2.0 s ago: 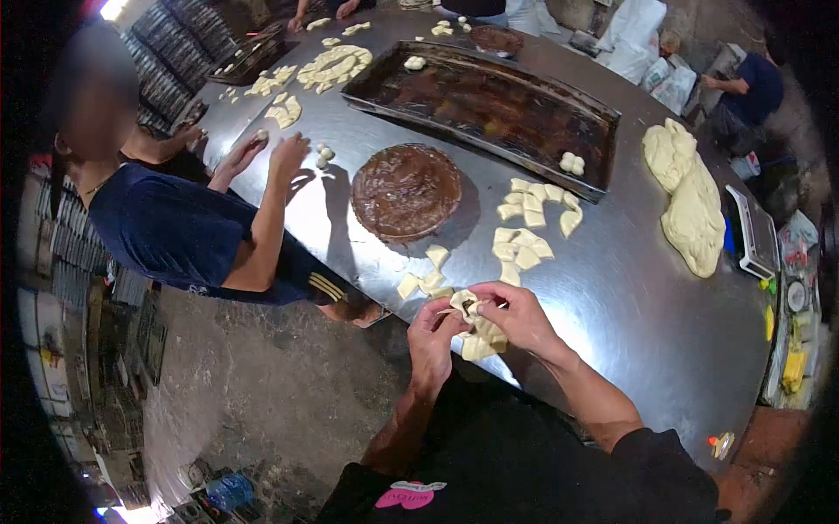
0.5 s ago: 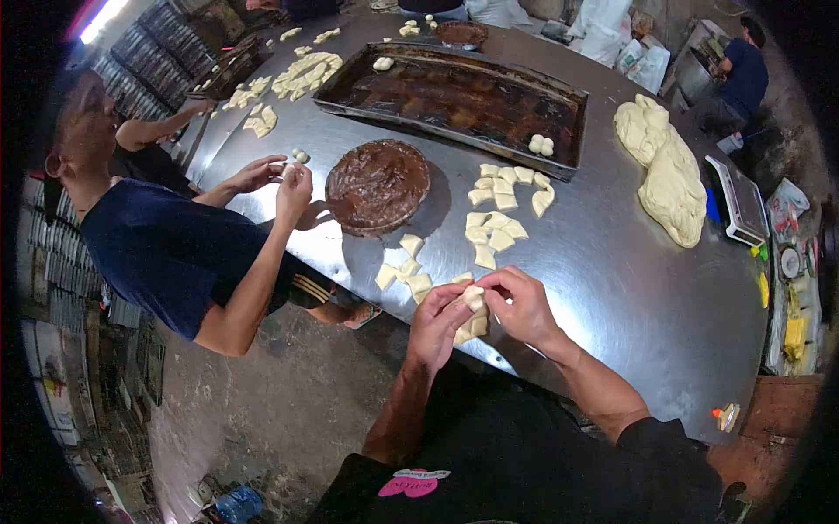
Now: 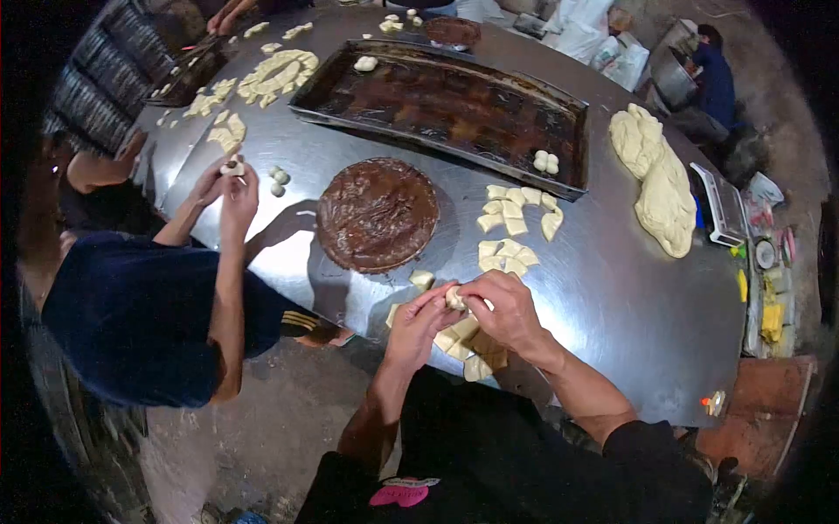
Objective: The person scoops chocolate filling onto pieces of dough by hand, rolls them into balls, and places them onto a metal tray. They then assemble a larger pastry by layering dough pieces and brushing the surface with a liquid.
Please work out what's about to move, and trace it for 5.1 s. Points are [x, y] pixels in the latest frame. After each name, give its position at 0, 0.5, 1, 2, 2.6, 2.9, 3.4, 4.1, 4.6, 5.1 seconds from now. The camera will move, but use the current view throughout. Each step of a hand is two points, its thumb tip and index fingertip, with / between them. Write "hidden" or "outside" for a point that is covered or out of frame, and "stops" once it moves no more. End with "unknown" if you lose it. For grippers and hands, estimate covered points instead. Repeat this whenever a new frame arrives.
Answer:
small dough piece shaped into a filled ball: [455, 299] [531, 338] [538, 357] [506, 315] [535, 342] [548, 354] [509, 308] [559, 340] [560, 327] [562, 315]
left hand: [444, 301]/[452, 285] [521, 332]/[534, 317] [535, 363]/[540, 343] [501, 320]/[507, 301] [531, 372]/[530, 354] [545, 358]/[544, 347] [501, 314]/[502, 302] [451, 330]/[449, 321] [413, 322]/[405, 310] [397, 329]/[388, 310]
right hand: [470, 301]/[468, 290] [545, 343]/[548, 335] [562, 372]/[566, 367] [521, 321]/[526, 316] [556, 352]/[555, 344] [560, 348]/[552, 343] [523, 307]/[523, 289] [562, 348]/[563, 343] [571, 326]/[571, 323] [549, 323]/[547, 318]

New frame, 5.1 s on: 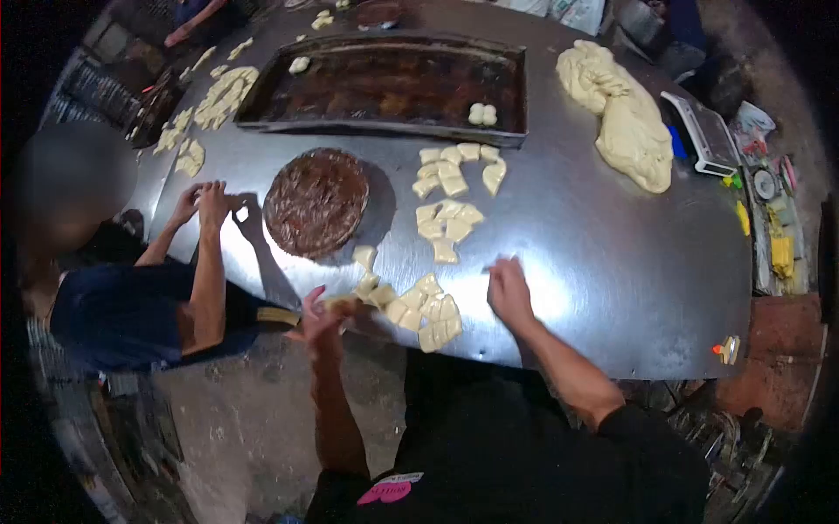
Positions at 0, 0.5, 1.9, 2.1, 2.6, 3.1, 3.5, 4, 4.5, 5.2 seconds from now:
small dough piece shaped into a filled ball: [340, 305] [361, 323] [330, 210] [331, 219] [372, 283] [396, 336] [328, 307] [369, 290] [543, 313] [544, 300]
left hand: [338, 306]/[329, 290] [359, 321]/[357, 313] [357, 316]/[346, 296] [338, 316]/[332, 302] [355, 297]/[356, 290] [388, 329]/[389, 317] [331, 311]/[337, 293] [380, 294]/[385, 276] [442, 339]/[443, 328] [368, 287]/[361, 272]
right hand: [500, 281]/[497, 276] [511, 272]/[518, 247] [350, 226]/[330, 207] [343, 233]/[328, 229] [387, 285]/[368, 268] [402, 331]/[397, 318] [338, 309]/[329, 302] [384, 300]/[383, 295] [551, 331]/[550, 327] [547, 314]/[548, 313]

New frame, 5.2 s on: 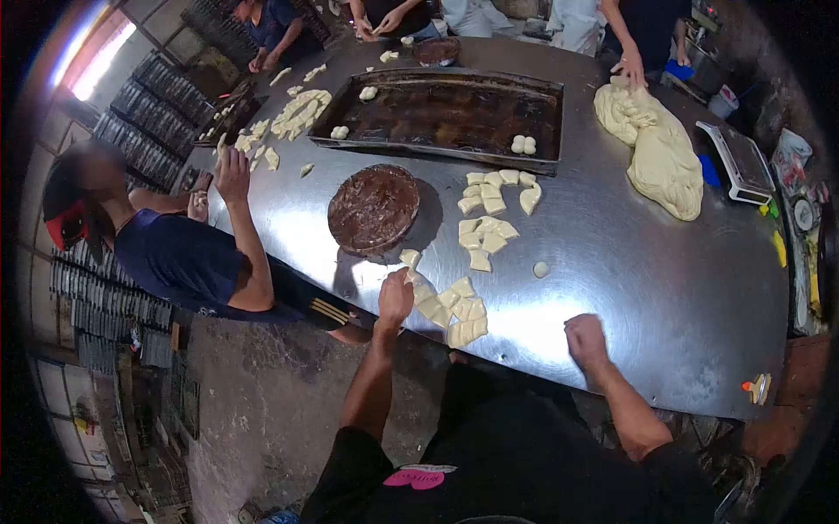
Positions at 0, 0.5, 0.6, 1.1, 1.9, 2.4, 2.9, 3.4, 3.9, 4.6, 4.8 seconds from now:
small dough piece shaped into a filled ball: [564, 310] [565, 301] [553, 277] stops
small dough piece shaped into a filled ball: [410, 276] [352, 303] [346, 304] [519, 291] [381, 232] [384, 245] [356, 250] [324, 278] [330, 348] [365, 323] [361, 302]
left hand: [409, 283]/[404, 270] [350, 295]/[348, 293] [342, 296]/[341, 294] [511, 292]/[516, 284] [407, 299]/[400, 281] [379, 278]/[384, 269] [355, 287]/[360, 277] [310, 297]/[317, 287] [318, 350]/[320, 341] [362, 331]/[363, 312] [356, 306]/[361, 288]
right hand: [567, 324]/[568, 323] [558, 304]/[566, 285] [549, 284]/[562, 260] [518, 297]/[519, 281] [389, 240]/[375, 221] [385, 241]/[374, 237] [360, 245]/[346, 238] [324, 282]/[311, 267] [321, 343]/[321, 338] [366, 325]/[363, 319] [363, 306]/[358, 298]

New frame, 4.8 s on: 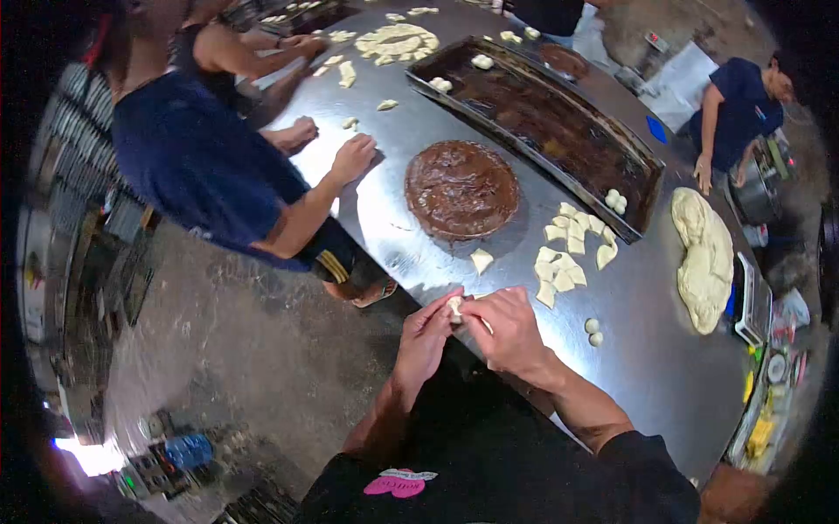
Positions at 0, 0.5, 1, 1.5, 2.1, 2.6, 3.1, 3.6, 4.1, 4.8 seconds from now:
small dough piece shaped into a filled ball: [455, 308] [539, 320] [616, 394] [617, 381] [618, 366] [596, 339] stops
pastry brush with orange-tipped handle: [689, 485] [689, 485] [689, 485] [689, 485] [689, 485] [689, 485] [698, 486] [758, 414] [738, 410] [715, 497]
left hand: [448, 311]/[458, 291] [543, 326]/[551, 313] [560, 385]/[560, 375] [488, 353]/[484, 344] [530, 323]/[524, 314] [514, 303]/[513, 293] [649, 388]/[652, 378] [672, 407]/[666, 396] [668, 404]/[661, 394] [647, 376]/[644, 361]
right hand: [468, 320]/[469, 311] [554, 333]/[559, 331] [614, 408]/[615, 401] [609, 387]/[609, 381] [621, 368]/[629, 361] [622, 361]/[628, 354] [681, 484]/[689, 481] [750, 420]/[753, 417] [718, 408]/[712, 407] [704, 485]/[700, 489]

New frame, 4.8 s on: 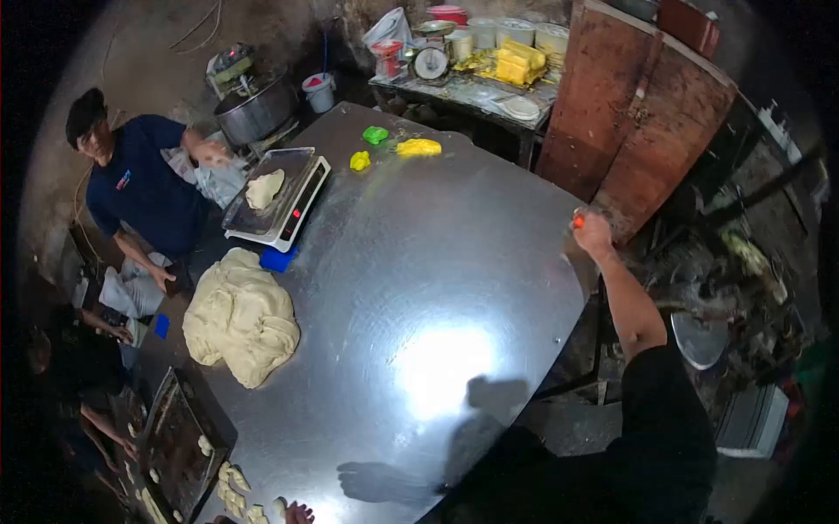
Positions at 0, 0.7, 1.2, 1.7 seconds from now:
pastry brush with orange-tipped handle: [581, 219] outside [505, 365] outside
left hand: [301, 506]/[293, 498] outside outside outside
right hand: [557, 238]/[563, 243] [398, 478]/[390, 474] [489, 361]/[480, 344] outside

